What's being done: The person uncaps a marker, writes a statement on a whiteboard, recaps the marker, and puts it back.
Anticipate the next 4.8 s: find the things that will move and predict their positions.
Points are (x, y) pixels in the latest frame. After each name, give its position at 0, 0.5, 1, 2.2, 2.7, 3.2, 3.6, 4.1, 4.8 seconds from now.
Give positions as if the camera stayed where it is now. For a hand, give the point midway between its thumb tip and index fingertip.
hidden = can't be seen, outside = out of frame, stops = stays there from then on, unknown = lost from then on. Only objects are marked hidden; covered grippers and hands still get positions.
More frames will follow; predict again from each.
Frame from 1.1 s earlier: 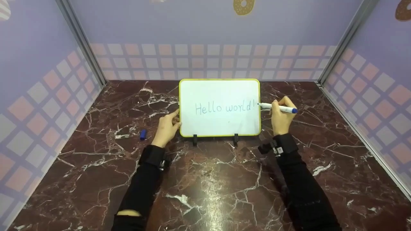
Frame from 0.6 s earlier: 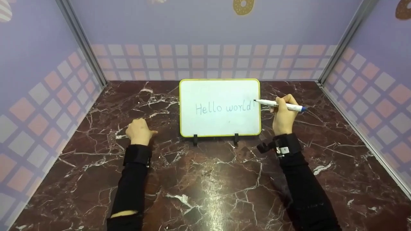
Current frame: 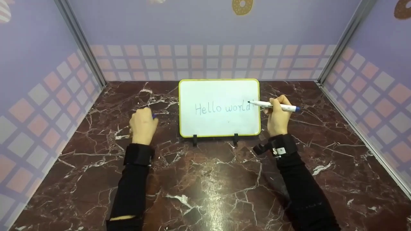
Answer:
white and blue marker: (275, 106) (247, 113) (239, 118) (234, 116) (236, 109) (277, 107) (276, 122) (274, 126) (288, 128)
blue marker cap: (154, 116) (206, 115) (217, 120) (213, 117) (219, 108) (270, 96) (271, 113) (271, 114) (285, 116)
left hand: (152, 115) (205, 113) (216, 117) (212, 114) (209, 105) (171, 97) unknown
right hand: (271, 100) (243, 107) (232, 113) (223, 114) (232, 107) (272, 104) (273, 116) (271, 117) (268, 99)

